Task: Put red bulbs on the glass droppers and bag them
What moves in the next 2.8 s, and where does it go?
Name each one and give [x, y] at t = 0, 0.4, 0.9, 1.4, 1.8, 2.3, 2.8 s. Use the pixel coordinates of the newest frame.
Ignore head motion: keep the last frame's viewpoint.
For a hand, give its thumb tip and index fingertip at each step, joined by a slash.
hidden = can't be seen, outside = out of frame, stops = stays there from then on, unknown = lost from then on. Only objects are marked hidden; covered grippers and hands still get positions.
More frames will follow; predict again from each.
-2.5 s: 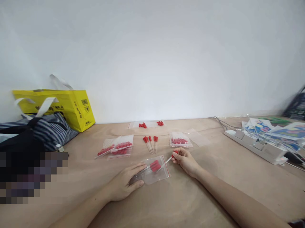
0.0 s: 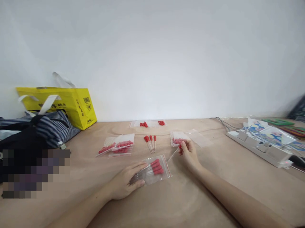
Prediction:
clear zip bag of droppers: [153, 170] [153, 170] [152, 170] [153, 171] [154, 172] [151, 169] [147, 167]
glass dropper with red bulb: [174, 153] [170, 154] [157, 165] hidden hidden hidden hidden
left hand: [142, 182]/[148, 165] [143, 182]/[148, 165] [143, 181]/[148, 165] [142, 181]/[149, 165] [143, 181]/[152, 172] [136, 166]/[143, 162] [138, 172]/[146, 165]
right hand: [182, 141]/[182, 141] [175, 146]/[177, 149] [161, 164]/[161, 164] [160, 165]/[164, 169] [165, 164]/[165, 164] [165, 167]/[162, 168] [161, 170]/[152, 170]

